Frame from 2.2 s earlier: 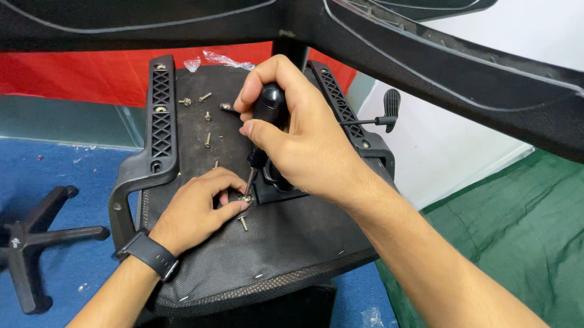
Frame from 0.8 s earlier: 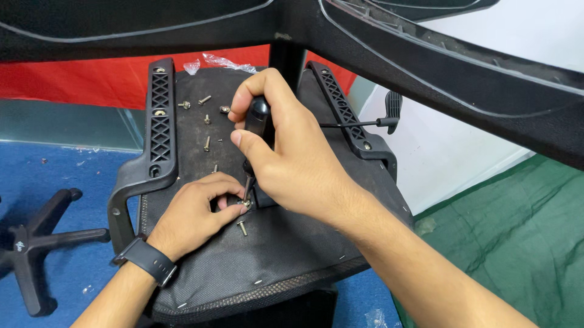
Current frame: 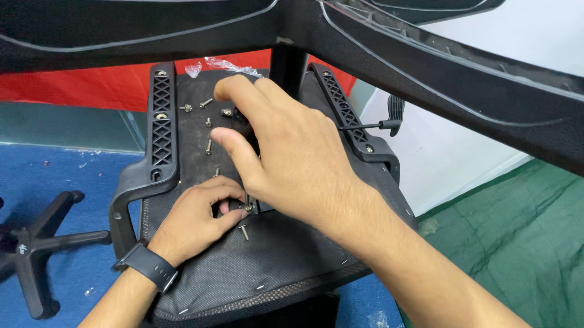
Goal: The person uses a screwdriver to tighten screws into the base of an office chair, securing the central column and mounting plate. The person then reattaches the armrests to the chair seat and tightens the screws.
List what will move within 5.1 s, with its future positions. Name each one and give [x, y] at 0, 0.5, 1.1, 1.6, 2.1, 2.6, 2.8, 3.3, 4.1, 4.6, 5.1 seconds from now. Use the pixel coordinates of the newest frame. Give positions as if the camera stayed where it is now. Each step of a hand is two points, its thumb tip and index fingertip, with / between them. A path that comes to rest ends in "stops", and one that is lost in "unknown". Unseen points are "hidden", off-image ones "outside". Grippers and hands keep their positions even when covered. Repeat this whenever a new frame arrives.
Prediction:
black-handled screwdriver: [246, 146] [255, 154] [245, 154] [236, 157] [244, 156] [245, 157] [252, 152] [258, 157] [258, 155] stops
left hand: [244, 216]/[245, 201] [246, 219]/[251, 203] [252, 222]/[253, 205] stops
right hand: [215, 136]/[224, 97] [230, 119]/[236, 104] [197, 157]/[244, 135] [179, 150]/[228, 130] [199, 136]/[240, 124] [200, 150]/[236, 129] [222, 128]/[250, 121] [228, 146]/[248, 129] [220, 150]/[231, 120] [245, 138]/[242, 116] [235, 129]/[248, 108]

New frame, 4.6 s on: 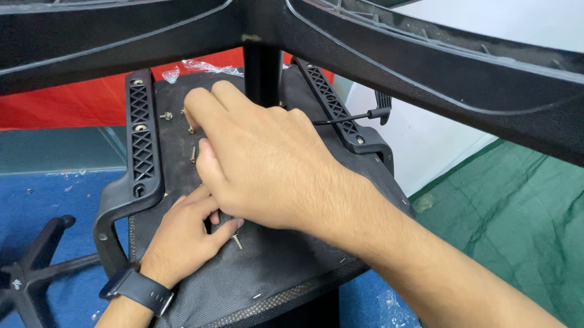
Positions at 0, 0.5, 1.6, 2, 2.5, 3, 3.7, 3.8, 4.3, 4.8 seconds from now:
right hand: [207, 146]/[203, 122] [194, 138]/[208, 114] [191, 154]/[195, 142] [199, 145]/[196, 112] [202, 131]/[189, 112] [205, 130]/[210, 113] [194, 145]/[227, 139] [187, 144]/[231, 139] [178, 151]/[213, 144] [165, 171]/[199, 144]

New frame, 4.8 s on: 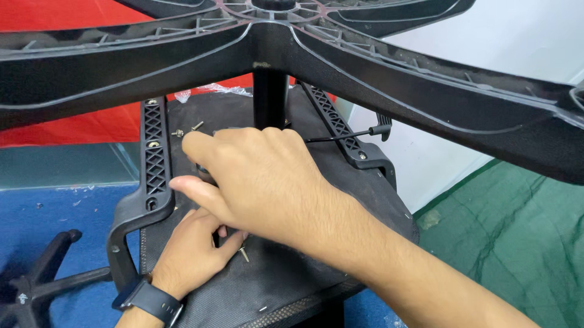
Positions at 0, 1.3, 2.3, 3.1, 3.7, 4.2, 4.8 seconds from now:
black-handled screwdriver: [225, 184] [241, 180] [220, 188] [217, 189] [229, 189] [232, 183] [219, 183]
right hand: [171, 187]/[203, 161] [215, 159]/[229, 136] [179, 175]/[216, 158] [183, 174]/[203, 166] [187, 175]/[230, 160] [202, 178]/[249, 168] [182, 169]/[208, 152]

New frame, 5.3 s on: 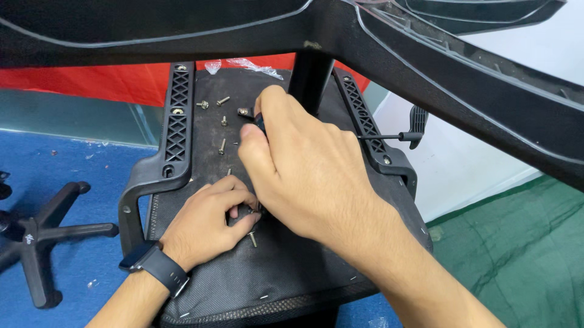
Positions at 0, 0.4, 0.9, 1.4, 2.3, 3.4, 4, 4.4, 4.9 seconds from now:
black-handled screwdriver: [265, 157] [264, 165] [267, 165] [263, 166] [252, 165] [269, 169] [332, 160] [302, 158] [275, 172]
silver screw with washer: [258, 213] [258, 215] [260, 214] [262, 215] hidden [227, 193] stops
left hand: [254, 221]/[255, 211] [252, 220]/[257, 209] [255, 219]/[256, 209] [255, 221]/[258, 209] [252, 217]/[258, 200] [240, 206]/[247, 202] [205, 167]/[210, 153] [208, 162]/[212, 153] [211, 115]/[211, 109]
right hand: [245, 126]/[266, 122] [242, 137]/[272, 143] [242, 147]/[282, 140] [229, 156]/[259, 133] [243, 163]/[249, 128] [248, 139]/[276, 141] [314, 155]/[334, 154] [335, 163]/[342, 170] [287, 211]/[279, 190]

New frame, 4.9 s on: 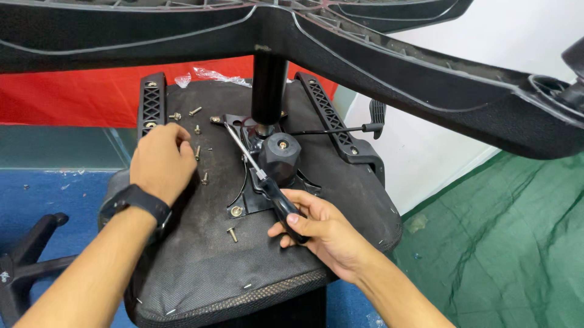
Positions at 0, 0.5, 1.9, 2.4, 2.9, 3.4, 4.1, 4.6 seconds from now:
black-handled screwdriver: [266, 183] [270, 195] [316, 171] [310, 176] [291, 182] [268, 188] [241, 203] [234, 206]
black office chair: [258, 175] [258, 175] [258, 175] [273, 177] [265, 180] [238, 190] [214, 205] [208, 202]
silver screw with washer: [175, 117] hidden [217, 188] [233, 191] [213, 183] [221, 228] hidden hidden
left hand: [185, 145]/[183, 140] [170, 127]/[158, 115] [211, 184]/[207, 183] [219, 188]/[217, 188] [201, 178]/[197, 176] [214, 209]/[211, 207] [203, 231]/[198, 223] [192, 234]/[193, 221]
right hand: [286, 216]/[272, 199] [284, 231]/[281, 222] [319, 191]/[324, 184] [318, 195]/[323, 187] [301, 203]/[310, 195] [279, 211]/[292, 209] [250, 229]/[260, 231] [240, 236]/[249, 234]

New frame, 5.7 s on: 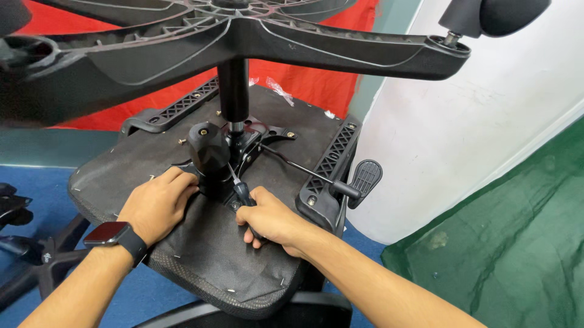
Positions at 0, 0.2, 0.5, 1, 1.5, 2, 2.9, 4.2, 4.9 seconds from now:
left hand: [193, 189]/[194, 182] [205, 185]/[203, 180] [230, 190]/[227, 187] [227, 190]/[226, 187] [230, 190]/[228, 186] [228, 192]/[226, 189] [230, 194]/[230, 191] [229, 195]/[230, 193] [224, 194]/[230, 193]

